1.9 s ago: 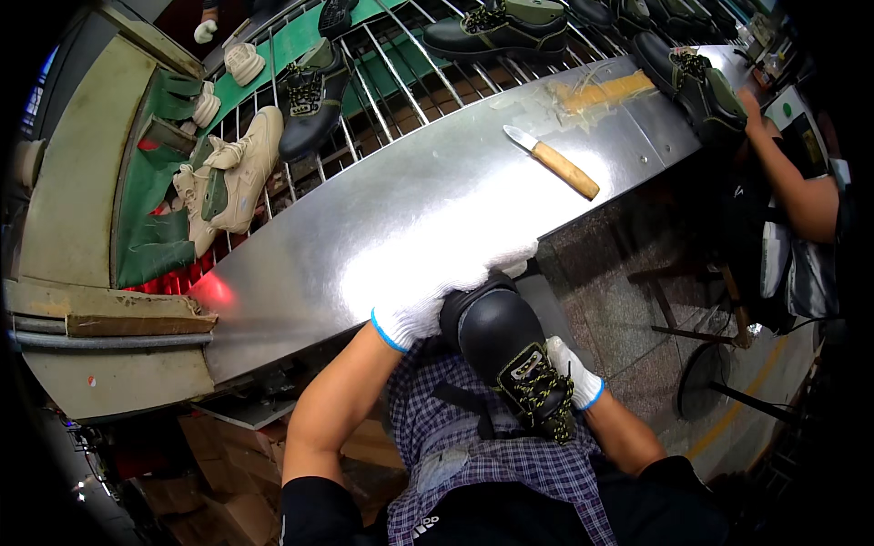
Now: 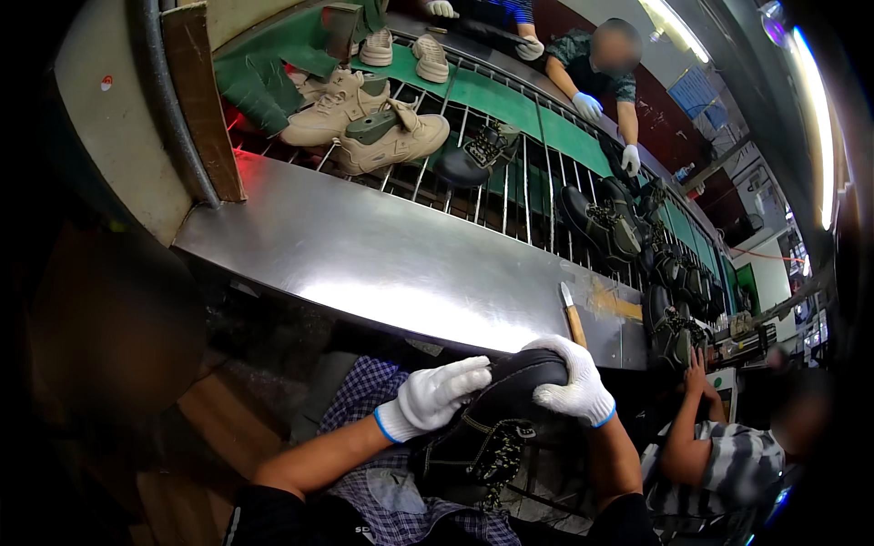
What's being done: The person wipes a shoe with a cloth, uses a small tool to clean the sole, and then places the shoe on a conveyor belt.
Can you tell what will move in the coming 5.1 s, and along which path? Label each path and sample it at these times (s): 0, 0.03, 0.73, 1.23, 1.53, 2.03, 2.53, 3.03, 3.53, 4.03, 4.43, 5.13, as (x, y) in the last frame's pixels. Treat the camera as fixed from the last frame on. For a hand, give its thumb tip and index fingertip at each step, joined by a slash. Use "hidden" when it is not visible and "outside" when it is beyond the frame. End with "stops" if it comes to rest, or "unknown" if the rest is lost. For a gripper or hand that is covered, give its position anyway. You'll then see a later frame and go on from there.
black work shoe with yellow stitching: (489, 423) (489, 424) (474, 423) (469, 415) (470, 417) (468, 417) (401, 387) (413, 396) (418, 401) (424, 404) (429, 412) (417, 376)
left hand: (474, 389)/(490, 371) (470, 385)/(486, 366) (500, 346)/(499, 351) (446, 392)/(479, 344) (442, 399)/(476, 342) (421, 430)/(438, 395) (391, 345)/(408, 285) (444, 314)/(438, 317) (455, 349)/(443, 329) (451, 383)/(454, 338) (450, 390)/(460, 338) (430, 279)/(442, 305)
right hand: (528, 402)/(526, 351) (526, 403)/(523, 352) (497, 416)/(507, 348) (506, 397)/(501, 337) (512, 395)/(505, 340) (508, 399)/(505, 335) (425, 411)/(431, 333) (453, 367)/(453, 343) (450, 433)/(468, 374) (456, 440)/(466, 391) (449, 444)/(456, 400) (438, 372)/(466, 314)

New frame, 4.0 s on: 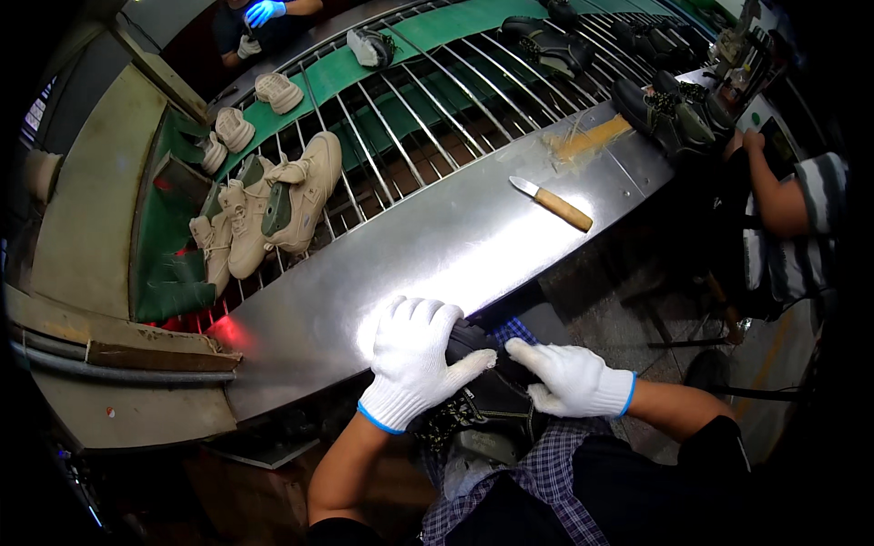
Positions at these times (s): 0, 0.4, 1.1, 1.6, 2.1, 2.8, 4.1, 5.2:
black work shoe with yellow stitching: (481, 385) (487, 375) (427, 404) (466, 430) (431, 448) (410, 463) (299, 465) (217, 465)
left hand: (486, 356)/(458, 321) (488, 363)/(459, 321) (392, 307)/(426, 307) (424, 344)/(464, 327) (455, 434)/(448, 401) (461, 475)/(474, 436) (408, 407)/(324, 307) (397, 426)/(328, 351)
right hand: (535, 386)/(513, 343) (529, 397)/(505, 362) (464, 361)/(457, 288) (512, 335)/(494, 290) (492, 281)/(487, 303) (512, 293)/(497, 319) (403, 313)/(368, 275) (381, 350)/(306, 276)

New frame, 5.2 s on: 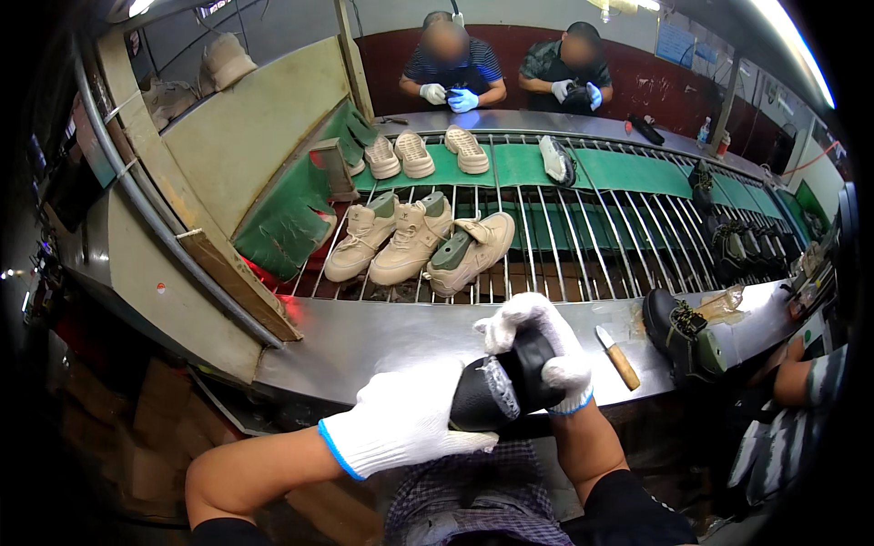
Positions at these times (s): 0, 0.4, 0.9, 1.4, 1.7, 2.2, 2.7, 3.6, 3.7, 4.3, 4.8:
black work shoe with yellow stitching: (505, 385) (531, 378) (557, 427) (531, 450) (551, 435) (482, 320) (447, 319) (575, 254) stops
left hand: (490, 445)/(460, 373) (527, 433)/(479, 379) (570, 482)/(570, 438) (534, 529)/(558, 523) (530, 485)/(556, 444) (486, 318)/(475, 239) (440, 304)/(418, 243) (416, 307)/(402, 277) (392, 298)/(377, 274) (380, 303)/(369, 286) (347, 245)/(332, 222)
right hand: (553, 376)/(511, 315) (565, 374)/(518, 318) (608, 421)/(592, 368) (563, 490)/(578, 463) (606, 411)/(589, 388) (490, 250)/(481, 242) (466, 312)/(473, 276) (587, 248)/(580, 244) (561, 242)/(558, 237) (491, 194)/(498, 183) (480, 188)/(480, 171)

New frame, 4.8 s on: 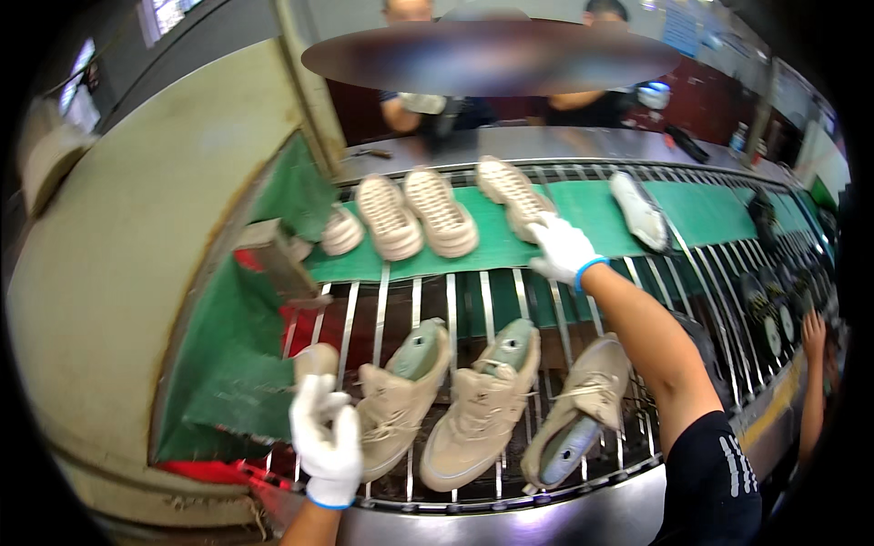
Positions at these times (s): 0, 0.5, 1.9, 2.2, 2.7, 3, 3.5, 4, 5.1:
left hand: (350, 416)/(316, 381) (378, 514)/(349, 491) outside outside (360, 545)/(340, 532) outside/(346, 538) stops
right hand: (539, 263)/(535, 233) (592, 424)/(603, 386) outside/(443, 528) outside/(434, 541) outside/(422, 541) outside/(427, 529) outside/(435, 528) (434, 545)/(424, 526) (439, 535)/(435, 521)

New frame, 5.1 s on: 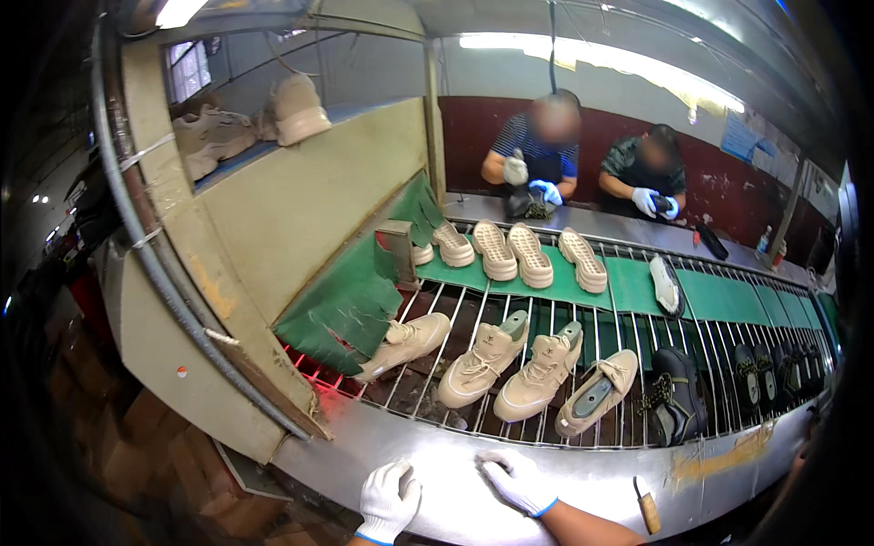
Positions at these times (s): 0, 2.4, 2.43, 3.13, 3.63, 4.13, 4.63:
beige rubber sole: (453, 244) (453, 244) (453, 244) (449, 240) (450, 239) (454, 275) (433, 414)
left hand: (417, 482)/(406, 467) (440, 358)/(430, 327) (444, 343)/(435, 312) (456, 285)/(449, 250) (460, 280)/(452, 251) (466, 313)/(449, 288) (427, 500)/(426, 480)
right hand: (484, 467)/(481, 459) (456, 439)/(461, 418) (455, 440)/(460, 419) (445, 451)/(445, 432) (435, 448)/(436, 429) (443, 440)/(443, 420) (456, 408)/(469, 384)

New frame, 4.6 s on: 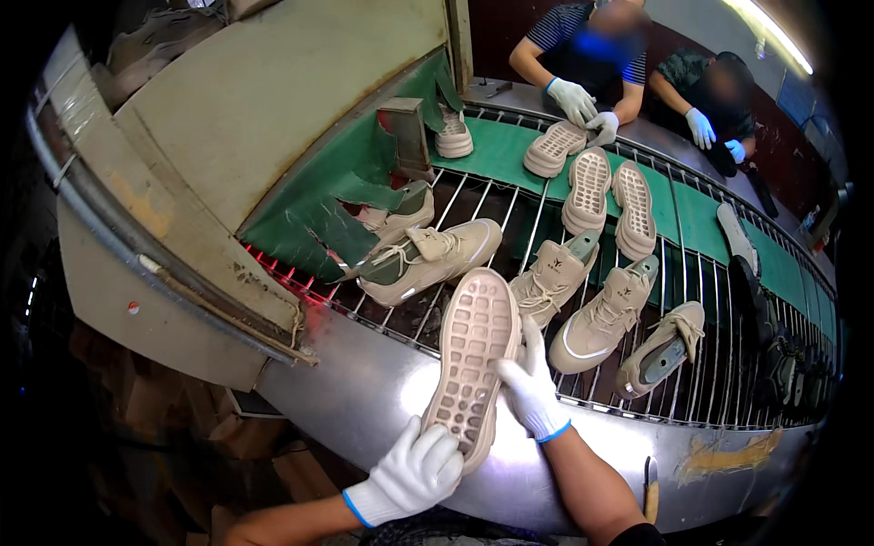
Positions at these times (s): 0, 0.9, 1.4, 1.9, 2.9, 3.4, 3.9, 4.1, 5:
beige rubber sole: (472, 366) (419, 437) (418, 439) (418, 437) (418, 437) (418, 437) (415, 422) (419, 432) (423, 438)
beige shoe upper on last: (550, 280) (550, 280) (536, 299) (581, 420) (547, 453) (550, 446) (542, 442) (560, 454) (544, 517)
beige shoe upper on last: (429, 261) (429, 261) (429, 261) (429, 261) (429, 261) (429, 261) (429, 261) (429, 261) (500, 224)
left hand: (453, 472)/(456, 451) (384, 410)/(365, 387) (408, 423)/(383, 399) (378, 387)/(359, 361) (417, 275)/(395, 238) (443, 304)/(421, 257) (390, 362)/(364, 329) (393, 390)/(361, 356) (483, 250)/(460, 210)
right hand: (501, 355)/(516, 317) (478, 365)/(492, 323) (565, 271)/(566, 268) (598, 457)/(634, 438) (545, 456)/(583, 419) (573, 446)/(587, 426) (550, 402)/(550, 388) (599, 400)/(576, 412) (570, 503)/(549, 503)

